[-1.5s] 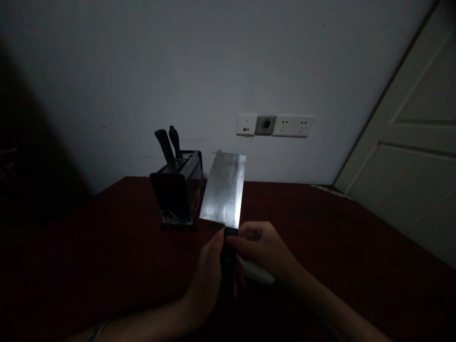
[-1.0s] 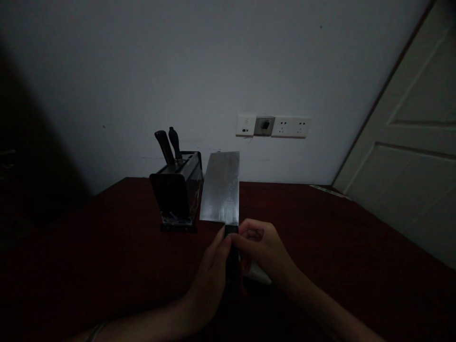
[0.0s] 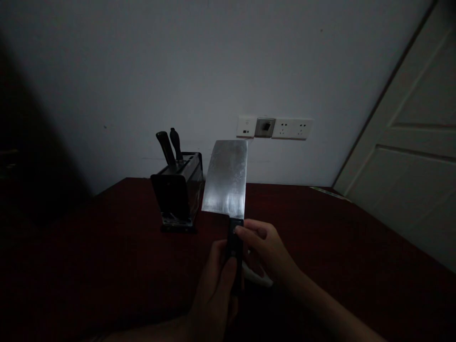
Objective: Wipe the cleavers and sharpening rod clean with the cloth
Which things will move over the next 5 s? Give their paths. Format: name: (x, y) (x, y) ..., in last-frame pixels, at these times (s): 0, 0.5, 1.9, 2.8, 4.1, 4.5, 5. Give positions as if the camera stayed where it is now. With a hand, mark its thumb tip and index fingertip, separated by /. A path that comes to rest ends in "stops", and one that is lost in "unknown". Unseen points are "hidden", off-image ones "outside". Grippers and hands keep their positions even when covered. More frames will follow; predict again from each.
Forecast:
steel cleaver with black handle: (227, 194) (231, 196) (234, 198) (218, 136) (158, 102) (162, 104) (167, 109)
left hand: (235, 253)/(237, 250) (240, 251)/(243, 249) (247, 286)/(261, 277) (227, 149)/(249, 125) (153, 11)/(150, 5) (157, 22)/(159, 18) (164, 41)/(165, 37)
right hand: (234, 229)/(240, 241) (234, 229)/(247, 240) (239, 224)/(256, 235) (276, 184)/(266, 212) (271, 206)/(266, 220) stops

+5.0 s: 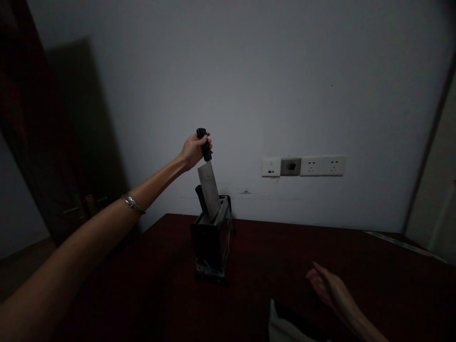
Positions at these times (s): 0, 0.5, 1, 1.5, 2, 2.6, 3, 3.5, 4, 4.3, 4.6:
steel cleaver with black handle: (207, 178) (207, 178) (208, 181) (210, 188) (212, 193) (213, 195) stops
left hand: (207, 137)/(208, 135) (207, 140)/(208, 137) (208, 144)/(209, 141) (211, 155)/(212, 152) (214, 165)/(214, 162) (210, 178)/(215, 173) (213, 186)/(219, 179) (213, 195)/(220, 187) (213, 198)/(219, 188) (214, 198)/(221, 186) (213, 200)/(222, 184)

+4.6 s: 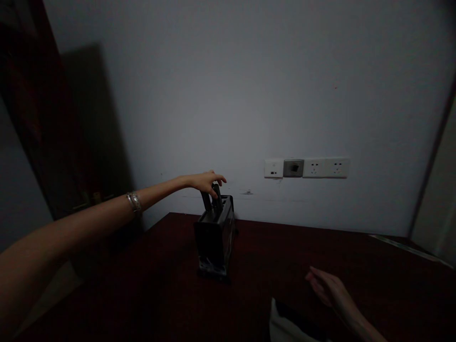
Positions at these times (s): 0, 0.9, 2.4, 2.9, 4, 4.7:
left hand: (216, 198)/(226, 184) (208, 181)/(215, 173) (209, 192)/(213, 193) (208, 192)/(214, 193) (209, 190)/(215, 191) (208, 183)/(215, 184)

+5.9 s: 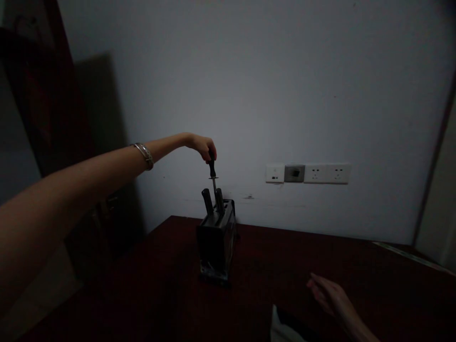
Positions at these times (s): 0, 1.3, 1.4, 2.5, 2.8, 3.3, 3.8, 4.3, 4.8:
sharpening rod with black handle: (214, 181) (219, 140) (225, 137) (330, 276) (311, 283) (306, 298) (316, 298) stops
white and black cloth: (289, 328) (289, 328) (289, 328) (289, 328) (289, 328) (289, 328) (289, 328) (298, 334) (280, 294)
left hand: (209, 161)/(216, 162) (214, 97)/(213, 105) (218, 93)/(218, 100) (269, 288)/(300, 267) outside/(305, 332) outside unknown
right hand: (311, 273)/(309, 289) (311, 272)/(308, 288) (310, 272)/(308, 287) (317, 291)/(278, 278) (312, 278)/(284, 275) (308, 289)/(292, 312) (322, 299)/(314, 330) (323, 303)/(317, 335) (324, 303)/(320, 336)

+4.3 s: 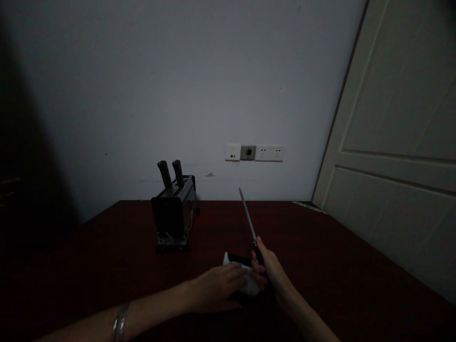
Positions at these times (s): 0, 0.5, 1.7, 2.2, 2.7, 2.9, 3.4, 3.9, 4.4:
sharpening rod with black handle: (254, 235) (254, 235) (247, 246) (244, 249) (244, 250) (244, 249) (244, 251) (243, 249) (244, 247)
white and black cloth: (242, 274) (232, 250) (233, 209) (231, 218) (231, 219) (232, 220) (235, 231) (239, 237) (246, 249)
left hand: (240, 312)/(252, 284) (228, 252)/(228, 258) (237, 205)/(237, 208) (238, 209)/(232, 216) (237, 209)/(230, 216) (237, 210)/(230, 217) (241, 220)/(234, 227) (245, 225)/(237, 232) (254, 235)/(244, 242)
right hand: (257, 235)/(252, 257) (258, 236)/(253, 257) (250, 246)/(248, 265) (247, 249)/(245, 269) (247, 250)/(244, 270) (247, 250)/(243, 271) (248, 250)/(244, 271) (248, 250)/(243, 271) (250, 244)/(244, 270)

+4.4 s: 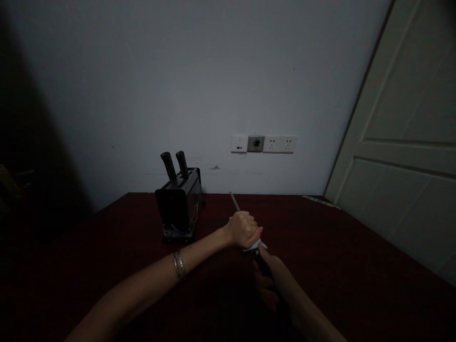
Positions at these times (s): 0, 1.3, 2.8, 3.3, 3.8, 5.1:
sharpening rod with black handle: (251, 242) (254, 241) (258, 238) (257, 233) (257, 237) (253, 239)
white and black cloth: (252, 242) (254, 243) (243, 197) (230, 178) (217, 201) (219, 198)
left hand: (262, 230)/(251, 237) (265, 234)/(252, 237) (252, 190)/(243, 196) (228, 163)/(227, 163) (211, 191)/(217, 197) (210, 190)/(216, 195)
right hand: (257, 239)/(251, 265) (259, 240)/(251, 265) (264, 239)/(257, 262) (258, 240)/(255, 262) (249, 250)/(257, 261) (259, 245)/(247, 263)

